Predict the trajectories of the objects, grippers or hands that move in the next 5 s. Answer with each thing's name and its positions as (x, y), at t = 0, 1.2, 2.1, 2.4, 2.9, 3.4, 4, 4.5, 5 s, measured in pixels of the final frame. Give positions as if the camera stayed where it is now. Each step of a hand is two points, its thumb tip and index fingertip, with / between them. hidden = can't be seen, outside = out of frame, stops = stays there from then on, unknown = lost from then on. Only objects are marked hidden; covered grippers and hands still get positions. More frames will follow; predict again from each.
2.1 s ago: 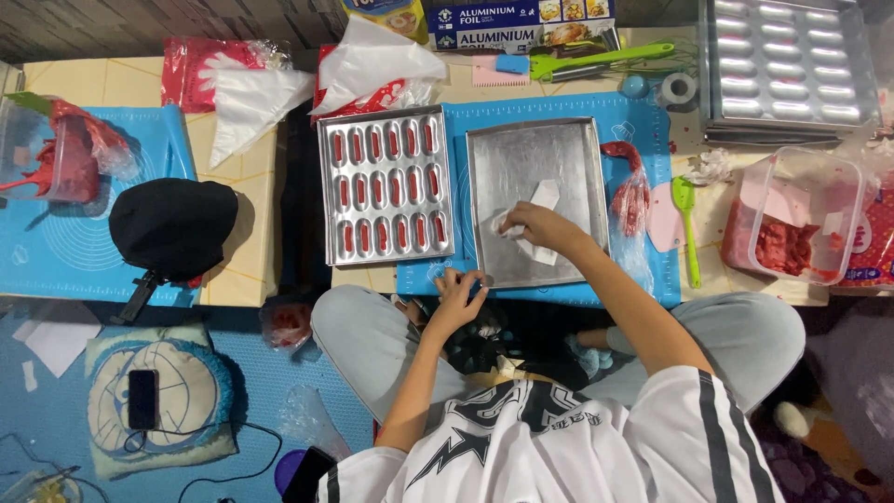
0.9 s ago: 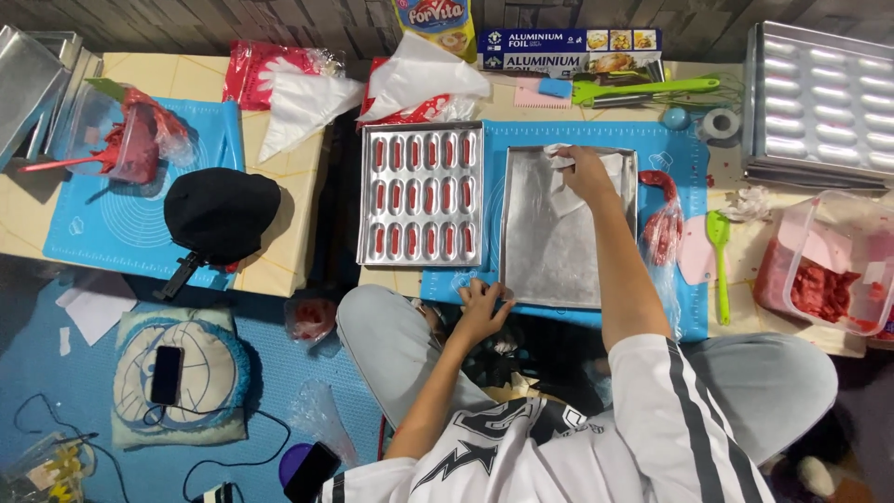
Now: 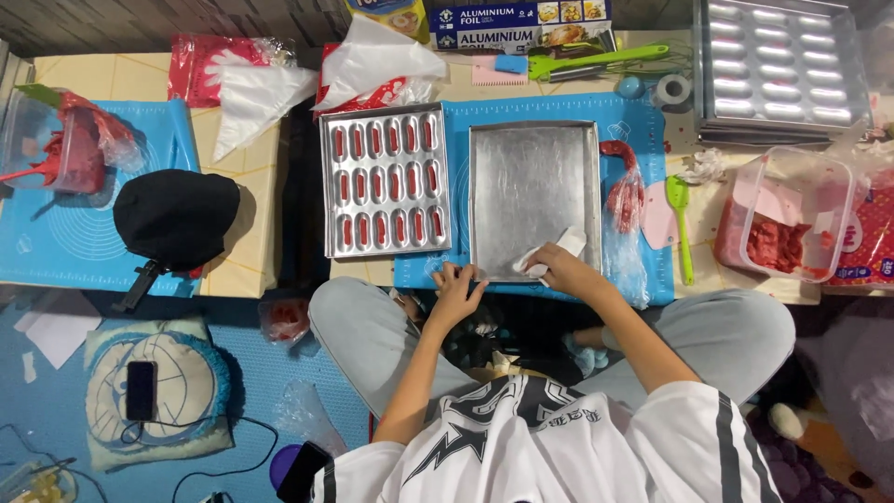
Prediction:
white tissue: (553, 253) (520, 250) (470, 170) (473, 138) (472, 140) (522, 137) (554, 134) (551, 181) (525, 255)
right hand: (541, 271)/(530, 267) (545, 249)/(530, 241) (484, 178)/(478, 169) (483, 154)/(485, 154) (492, 150)/(487, 134) (541, 147)/(538, 131) (569, 140)/(572, 139) (572, 188)/(571, 180) (542, 261)/(539, 252)

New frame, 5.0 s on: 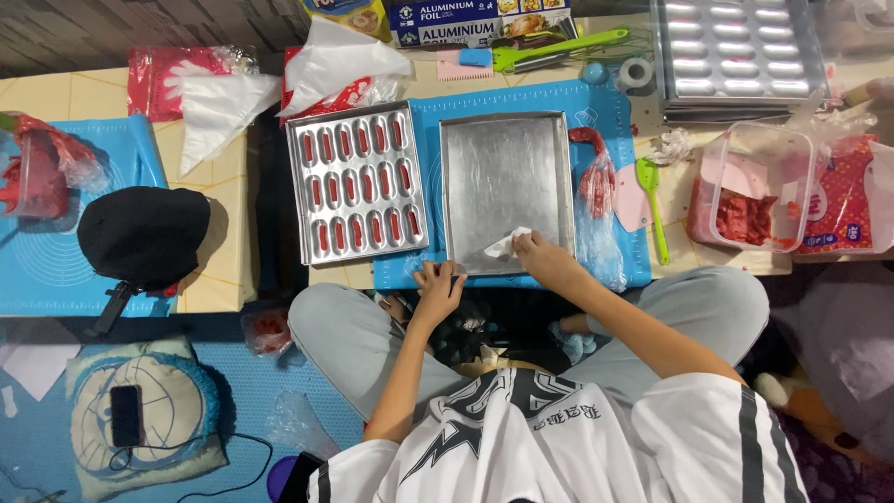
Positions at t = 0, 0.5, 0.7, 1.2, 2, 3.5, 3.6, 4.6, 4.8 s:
white tissue: (506, 245) (447, 228) (445, 195) (512, 113) (546, 177) (554, 227) (554, 233) (523, 241) (489, 245)
right hand: (524, 249)/(519, 240) (471, 229)/(470, 226) (474, 195)/(463, 190) (532, 127)/(535, 121) (552, 173)/(555, 169) (574, 223)/(569, 198) (550, 225)/(561, 210) (518, 254)/(525, 244) (487, 256)/(496, 249)

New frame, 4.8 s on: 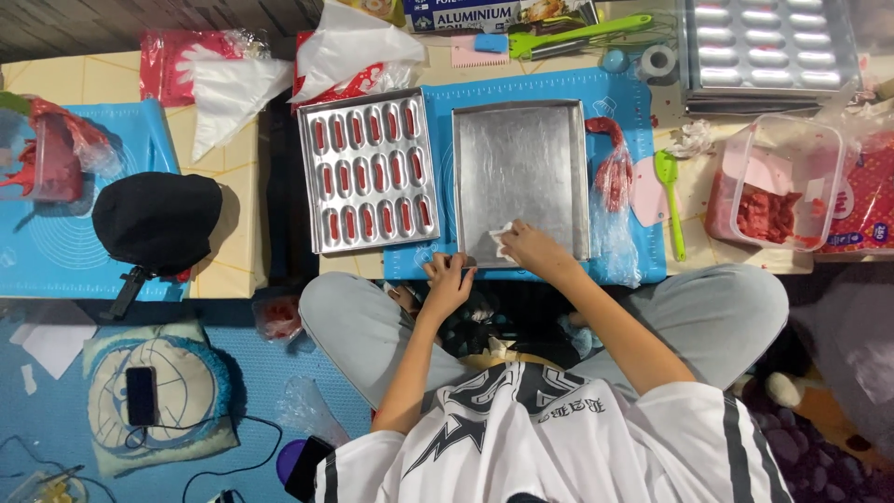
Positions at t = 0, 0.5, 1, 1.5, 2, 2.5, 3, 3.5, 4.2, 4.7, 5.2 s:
white tissue: (501, 240) (469, 254) (563, 236) (495, 217) (463, 242) (497, 242) (542, 203) (526, 127) (497, 149) (461, 104) (460, 215)
flat metal baking tray: (521, 183) (521, 183) (521, 183) (521, 183) (521, 183) (521, 183) (521, 168) (516, 162) stops
left hand: (477, 269)/(462, 272) (475, 268)/(462, 271) (478, 270)/(463, 273) (472, 265)/(463, 261) (471, 261)/(460, 261) (466, 264)/(457, 259) (452, 250)/(468, 237) (468, 248)/(477, 234) (450, 253)/(478, 239) (448, 256)/(456, 244) (449, 257)/(464, 250)
right hand: (499, 252)/(509, 245) (477, 263)/(475, 260) (563, 247)/(566, 241) (495, 227)/(497, 213) (467, 256)/(473, 252) (507, 248)/(507, 247) (543, 214)/(543, 203) (524, 135)/(528, 132) (519, 158)/(500, 152) (478, 119)/(469, 109) (493, 223)/(472, 218)

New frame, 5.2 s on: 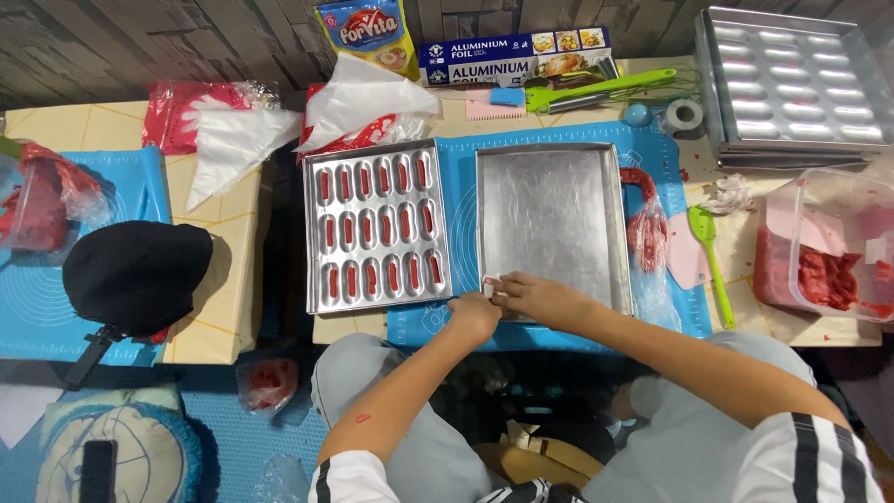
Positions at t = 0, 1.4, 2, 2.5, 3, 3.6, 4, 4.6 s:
white tissue: (492, 291) (594, 155) (582, 259) (592, 283) (675, 196) stops
piping bag of red batter: (648, 236) (648, 236) (648, 236) (648, 236) (648, 236) (683, 228) (626, 236) (563, 267)
left hand: (471, 330)/(487, 322) (506, 318)/(512, 308) (507, 320)/(508, 312) (508, 324)/(502, 310) (509, 325)/(498, 314) (508, 313)/(500, 303) (537, 308)/(534, 291) (534, 290)/(548, 284)
right hand: (528, 299)/(504, 294) (598, 164)/(600, 162) (593, 266)/(595, 266) (601, 292)/(599, 277) (680, 218)/(682, 199) (693, 194)/(695, 192) (640, 197)/(639, 193) (604, 229)/(604, 226)

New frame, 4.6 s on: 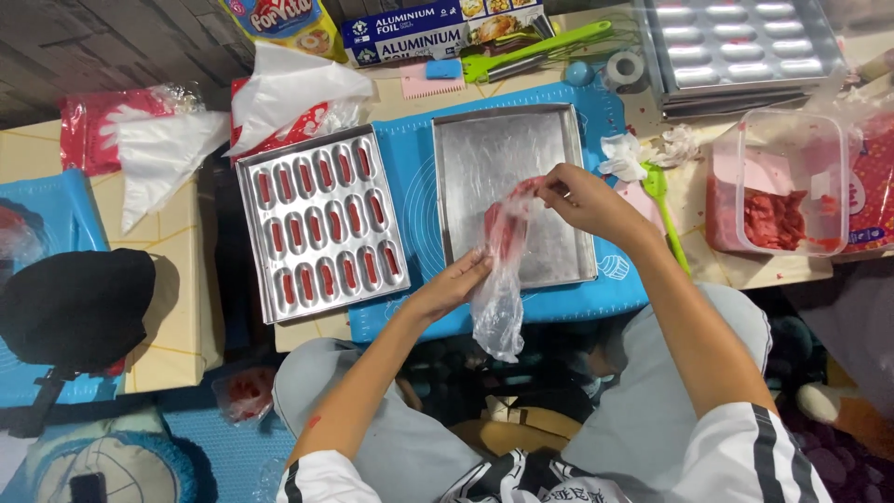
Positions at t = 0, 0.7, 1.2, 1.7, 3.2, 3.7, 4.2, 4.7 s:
piping bag of red batter: (504, 240) (487, 263) (510, 219) (598, 218) (751, 213) (772, 225) (783, 238) (868, 242)
left hand: (485, 264)/(500, 256) (471, 247)/(488, 255) (466, 237)/(468, 248) (501, 178)/(521, 93) (575, 180)/(594, 173) (565, 175)/(611, 155) (616, 217)/(644, 212) (572, 177)/(618, 145)
right hand: (546, 195)/(547, 191) (505, 270)/(496, 250) (548, 211)/(541, 199) (578, 178)/(577, 185) (554, 209)/(589, 136) (580, 203)/(579, 153) (585, 185)/(576, 160) (629, 164)/(636, 157)

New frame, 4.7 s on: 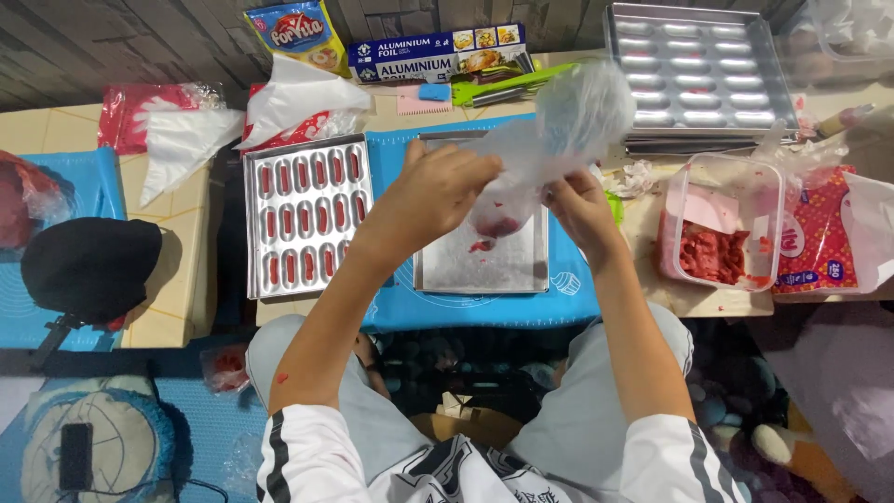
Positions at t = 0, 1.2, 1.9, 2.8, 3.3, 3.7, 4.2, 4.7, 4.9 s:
piping bag of red batter: (514, 189) (505, 201) (519, 246) (466, 225) (460, 210) (471, 211) (464, 206) stops
pink rounded dough scraper: (586, 229) (586, 229) (586, 229) (586, 229) (586, 229) (586, 229) (586, 229) (581, 217) (567, 214)
left hand: (478, 181)/(513, 157) (462, 181)/(493, 165) (473, 253)/(493, 273) (454, 235)/(455, 209) (439, 210)/(440, 190) (458, 234)/(453, 190) (463, 297)/(469, 266) (439, 275)/(455, 256) (432, 269)/(447, 255)
right hand: (549, 181)/(552, 175) (535, 183)/(528, 178) (531, 201)/(534, 219) (479, 249)/(476, 247) (478, 236)/(466, 225) (484, 239)/(484, 227) (582, 235)/(601, 208) (584, 235)/(613, 208) (582, 219)/(596, 211)

